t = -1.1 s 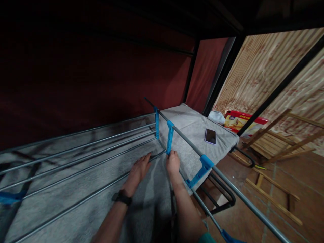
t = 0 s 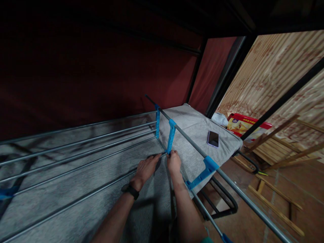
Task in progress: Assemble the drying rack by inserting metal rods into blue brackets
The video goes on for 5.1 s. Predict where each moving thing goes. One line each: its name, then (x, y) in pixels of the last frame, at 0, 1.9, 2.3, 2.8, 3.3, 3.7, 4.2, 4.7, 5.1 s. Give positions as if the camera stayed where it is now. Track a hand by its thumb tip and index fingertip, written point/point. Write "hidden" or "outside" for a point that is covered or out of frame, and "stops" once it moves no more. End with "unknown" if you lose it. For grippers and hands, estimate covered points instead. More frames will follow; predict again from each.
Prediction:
gray metal rod: (115, 181) (122, 179) (122, 181) (126, 182) (127, 181) (126, 182) (127, 187) stops
drying rack frame with blue brackets: (103, 148) (104, 152) (103, 155) (108, 154) (108, 154) (103, 156) (116, 152) stops
right hand: (169, 156)/(169, 155) (166, 155)/(166, 155) (170, 154)/(171, 156) (173, 156)/(174, 157) (171, 157)/(175, 157) (161, 163)/(165, 159) (107, 166)/(102, 162) (103, 167)/(100, 167) (103, 167)/(101, 167)

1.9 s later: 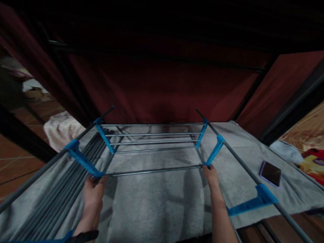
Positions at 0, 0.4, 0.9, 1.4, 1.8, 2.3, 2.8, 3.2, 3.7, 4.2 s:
gray metal rod: (159, 171) (161, 173) (163, 175) (164, 175) (165, 175) (165, 179) stops
drying rack frame with blue brackets: (158, 144) (158, 146) (161, 147) (162, 146) (161, 147) (163, 147) (163, 149) stops
right hand: (205, 166)/(204, 166) (208, 167)/(208, 169) (211, 170)/(212, 171) (210, 170)/(212, 172) (200, 170)/(203, 169) (157, 155)/(155, 151) (155, 155)/(152, 154) stops

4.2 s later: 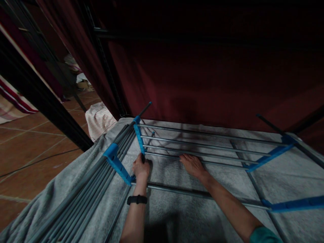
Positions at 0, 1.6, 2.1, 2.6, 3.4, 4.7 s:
drying rack frame with blue brackets: (192, 155) (197, 151) (198, 151) (192, 150) (210, 151) (209, 152)
gray metal rod: (202, 134) hidden hidden hidden (208, 130) (205, 130)
left hand: (145, 160)/(141, 154) (152, 153)/(147, 151) (154, 155)/(148, 151) unknown
right hand: (181, 161)/(180, 161) (259, 176)/(256, 170) (256, 174)/(256, 171) (249, 169)/(252, 167) (284, 146)/(282, 140) (285, 145)/(280, 141)

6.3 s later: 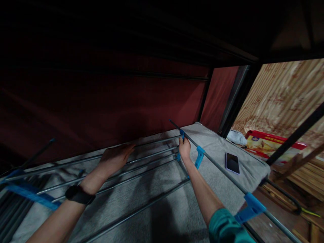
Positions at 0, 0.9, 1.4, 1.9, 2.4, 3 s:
gray metal rod: (123, 150) (127, 152) (130, 153) (131, 152) stops
left hand: (131, 152)/(135, 146) (120, 158)/(123, 154) unknown
right hand: (181, 138)/(179, 137) (157, 148)/(154, 143) (151, 150)/(155, 148) (152, 150)/(156, 149) (151, 150)/(155, 149) (148, 151)/(154, 148)

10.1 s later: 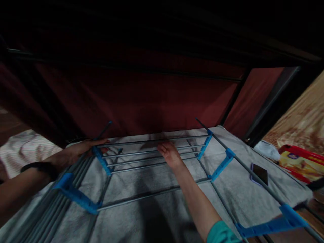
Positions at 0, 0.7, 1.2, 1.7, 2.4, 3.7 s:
gray metal rod: (158, 140) (159, 140) (159, 141) (165, 142) stops
right hand: (165, 143)/(166, 142) (155, 140)/(156, 141) (155, 140)/(156, 142) (160, 141)/(162, 146) (160, 143)/(162, 148) (144, 149)/(145, 147)

